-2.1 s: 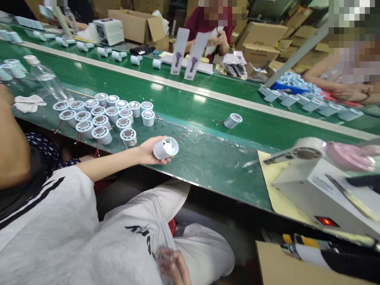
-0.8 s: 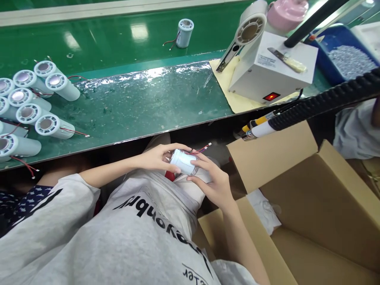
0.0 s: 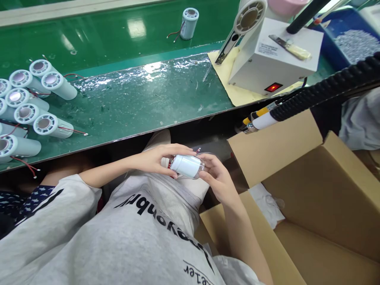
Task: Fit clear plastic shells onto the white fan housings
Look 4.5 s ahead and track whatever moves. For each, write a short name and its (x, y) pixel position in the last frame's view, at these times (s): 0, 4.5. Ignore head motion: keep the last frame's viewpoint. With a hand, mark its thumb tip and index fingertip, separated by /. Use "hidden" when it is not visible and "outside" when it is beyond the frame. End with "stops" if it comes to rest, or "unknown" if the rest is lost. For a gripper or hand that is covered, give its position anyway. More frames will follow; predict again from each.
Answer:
white fan housing with wires: (186, 165) outside
white fan housing with wires: (53, 126) (175, 149)
left hand: (178, 180)/(198, 157) (186, 135)/(185, 144)

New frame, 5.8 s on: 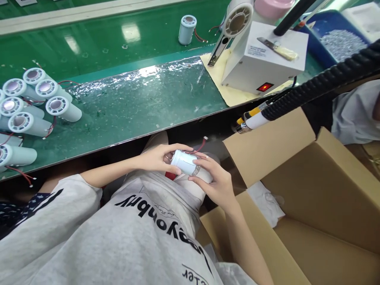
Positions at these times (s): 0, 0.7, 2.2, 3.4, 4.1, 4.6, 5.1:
white fan housing with wires: (185, 162) (187, 168) (189, 168) hidden hidden (218, 18) (218, 18)
white fan housing with wires: (64, 109) (64, 109) (64, 109) (64, 109) (64, 109) (87, 118) (131, 122)
left hand: (182, 176)/(194, 152) (179, 182)/(198, 159) (183, 181)/(198, 154) unknown
right hand: (188, 175)/(191, 162) (195, 178)/(196, 162) (191, 182)/(194, 163) (260, 205)/(261, 207) unknown

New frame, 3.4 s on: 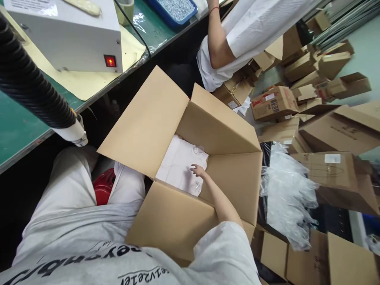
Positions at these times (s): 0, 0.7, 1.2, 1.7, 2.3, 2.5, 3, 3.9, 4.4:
white fan housing with wires: hidden hidden hidden outside (21, 222) (36, 220) (25, 231) (27, 246) (27, 249)
clear plastic shell: hidden hidden hidden hidden (43, 213) (41, 220) (40, 232) (33, 249) (32, 249)

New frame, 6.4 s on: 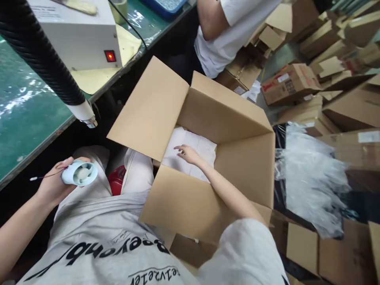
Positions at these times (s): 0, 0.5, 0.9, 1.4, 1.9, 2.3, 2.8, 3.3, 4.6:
white fan housing with wires: (80, 173) (50, 176) (72, 197) (67, 198) (58, 204) (63, 204) (93, 145) (77, 186) (61, 220)
clear plastic shell: hidden hidden (108, 181) (74, 194) (77, 199) (76, 200) (104, 155) (98, 184) (73, 217)
left hand: (82, 157)/(82, 165) (42, 163)/(61, 164) (74, 182)/(87, 182) (75, 212)/(80, 181) (53, 230)/(68, 182) (55, 233)/(66, 179) (83, 143)/(102, 127) (69, 212)/(83, 166) (59, 245)/(56, 208)
right hand: (176, 150)/(176, 150) (169, 144)/(175, 147) (110, 188)/(99, 176) (66, 192)/(81, 196) (76, 216)/(66, 198) (71, 215)/(77, 187) (95, 155)/(112, 145) (90, 199)/(92, 180) (60, 201)/(82, 210)

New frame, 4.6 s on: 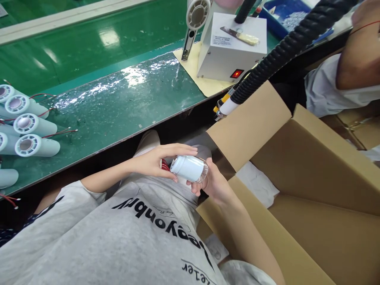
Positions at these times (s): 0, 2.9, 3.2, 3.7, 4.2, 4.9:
white fan housing with wires: (37, 146) (112, 152) (159, 152) (174, 149) (175, 152) (176, 155)
clear plastic shell: hidden (205, 159) (184, 140) (188, 150) (191, 157) (189, 158)
left hand: (179, 183)/(200, 158) (126, 135)/(132, 145) (171, 148)/(173, 149) (175, 165)/(183, 142) (173, 169)/(186, 141) (173, 172)/(188, 145)
right hand: (207, 155)/(187, 170) (188, 163)/(180, 150) (180, 149)/(173, 149) (190, 144)/(189, 155) (183, 167)/(184, 152) (189, 159)/(187, 149)

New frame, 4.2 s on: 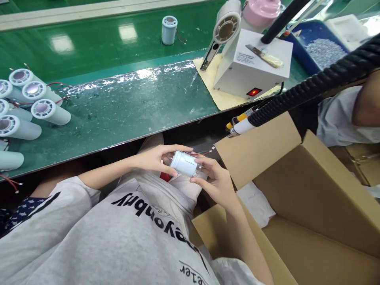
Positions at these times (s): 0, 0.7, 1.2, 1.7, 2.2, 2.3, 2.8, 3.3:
white fan housing with wires: (185, 163) (186, 167) (203, 148) (211, 146) (211, 154) (207, 161) (199, 179) (197, 183)
clear plastic shell: (198, 169) (197, 170) (207, 159) (213, 157) (218, 163) (216, 169) (211, 186) (207, 189)
left hand: (179, 179)/(195, 152) (178, 181)/(197, 157) (203, 154)/(209, 138) (211, 151)/(220, 137) (198, 163)/(213, 146) (193, 171)/(209, 153) (183, 192)/(210, 173) (184, 195)/(215, 176)
right hand: (188, 178)/(192, 162) (197, 172)/(195, 160) (217, 155)/(209, 152) (217, 154)/(214, 150) (209, 166)/(217, 157) (205, 174)/(213, 164) (203, 193)/(209, 176) (215, 183)/(204, 181)

